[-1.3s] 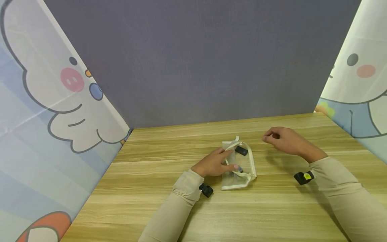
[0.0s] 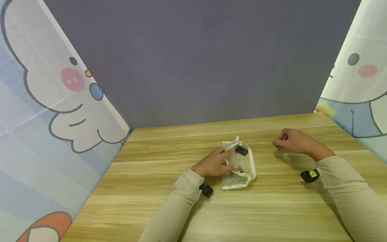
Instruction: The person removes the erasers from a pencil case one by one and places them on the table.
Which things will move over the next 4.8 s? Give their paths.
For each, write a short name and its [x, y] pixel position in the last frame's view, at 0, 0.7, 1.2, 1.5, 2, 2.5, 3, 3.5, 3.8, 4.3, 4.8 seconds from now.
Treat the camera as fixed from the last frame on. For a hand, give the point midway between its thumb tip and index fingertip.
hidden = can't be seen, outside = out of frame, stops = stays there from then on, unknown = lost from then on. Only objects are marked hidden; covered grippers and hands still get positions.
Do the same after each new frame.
white mesh pencil case: [238, 165] [238, 165] [238, 165] [238, 165] [238, 165] [238, 165] [238, 165] [239, 170] [241, 170] stops
black eraser: [242, 151] [242, 151] [242, 151] [242, 151] [242, 151] [242, 151] [242, 151] [243, 155] [245, 156] [246, 156] [248, 158]
left hand: [237, 160] [237, 160] [237, 160] [237, 160] [237, 160] [238, 160] [239, 160] [240, 165] [242, 166] [245, 167] [247, 169]
right hand: [280, 144] [289, 148] [291, 149] [291, 150] [289, 150] [276, 146] [261, 151] [249, 158] [249, 159] [249, 161] [246, 163]

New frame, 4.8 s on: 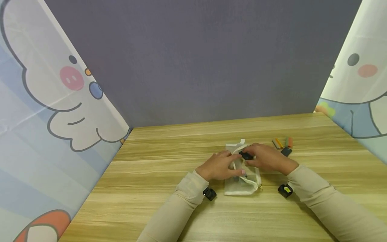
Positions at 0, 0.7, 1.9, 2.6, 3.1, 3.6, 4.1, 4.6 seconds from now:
white mesh pencil case: [242, 169] [245, 170] [239, 167] [237, 163] [237, 161] [239, 161] [243, 158] [247, 156]
black eraser: [247, 155] [249, 156] [246, 155] [249, 151] [258, 142] [263, 140] [265, 140] [267, 139]
left hand: [246, 166] [250, 168] [242, 162] [237, 166] [231, 166] [231, 171] [237, 160] [234, 156]
right hand: [245, 160] [248, 163] [247, 158] [250, 154] [260, 146] [265, 144] [267, 143] [269, 142]

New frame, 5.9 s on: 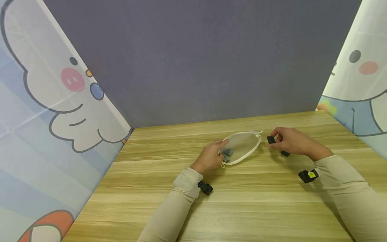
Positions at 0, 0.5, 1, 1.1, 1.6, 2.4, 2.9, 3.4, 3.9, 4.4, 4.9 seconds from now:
black eraser: [271, 140] [272, 146] [274, 150] stops
teal green eraser: [226, 157] [225, 157] [224, 159] [224, 159] [225, 160] [228, 161] [230, 162] [232, 162] [235, 162] [236, 162] [239, 163]
blue-gray eraser: [229, 152] [229, 152] [229, 154] [229, 155] [230, 155] [233, 156] [234, 156] [236, 156] [239, 156] stops
left hand: [226, 149] [225, 149] [225, 149] [225, 149] [225, 150] [229, 151] [231, 149] [232, 149] [233, 150] [234, 151] [237, 151]
right hand: [273, 143] [274, 150] [276, 155] [276, 155] [276, 153] [267, 139] [260, 140] [252, 146] [245, 153] [242, 159] [244, 163]

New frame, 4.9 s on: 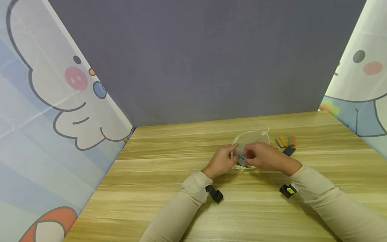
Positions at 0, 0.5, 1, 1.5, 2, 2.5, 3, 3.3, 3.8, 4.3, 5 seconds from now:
white mesh pencil case: [250, 147] [252, 147] [252, 147] [252, 147] [252, 148] [253, 148] [250, 147] [248, 148] [245, 147] [243, 146] [241, 145]
teal green eraser: [241, 162] [241, 161] [242, 161] [243, 161] [244, 161] [247, 160] [247, 156] [246, 154] [248, 150] [251, 146] [257, 140]
right hand: [247, 163] [246, 166] [246, 165] [247, 164] [246, 164] [249, 164] [247, 159] [247, 157] [249, 152] [253, 148] [259, 141]

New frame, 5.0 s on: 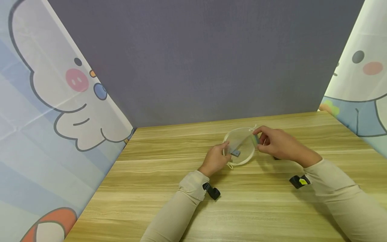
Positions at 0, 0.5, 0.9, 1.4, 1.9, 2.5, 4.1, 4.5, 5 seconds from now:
white mesh pencil case: [240, 146] [236, 146] [232, 146] stops
teal green eraser: [256, 141] [260, 137] [261, 136] [264, 135] [267, 135] [276, 132] [298, 141] [299, 146] [299, 150]
left hand: [231, 150] [228, 151] [225, 152] [223, 150] stops
right hand: [257, 142] [261, 139] [263, 137] [265, 136] [269, 135] [278, 134] [300, 140] [301, 143] [304, 146]

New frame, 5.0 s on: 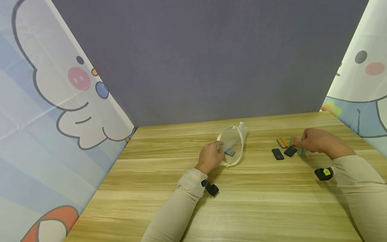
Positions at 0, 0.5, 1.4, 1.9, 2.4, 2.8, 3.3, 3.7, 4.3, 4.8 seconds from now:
white mesh pencil case: [231, 145] [231, 145] [232, 145] [234, 146] [236, 147] [240, 150] [243, 150] [245, 151] [248, 152] [249, 152]
blue-gray eraser: [230, 153] [230, 153] [231, 153] [233, 153] [235, 154] [239, 159] [240, 158] [243, 159] stops
left hand: [224, 149] [224, 148] [225, 149] [229, 150] [231, 150] [234, 152] [236, 153] [239, 153] stops

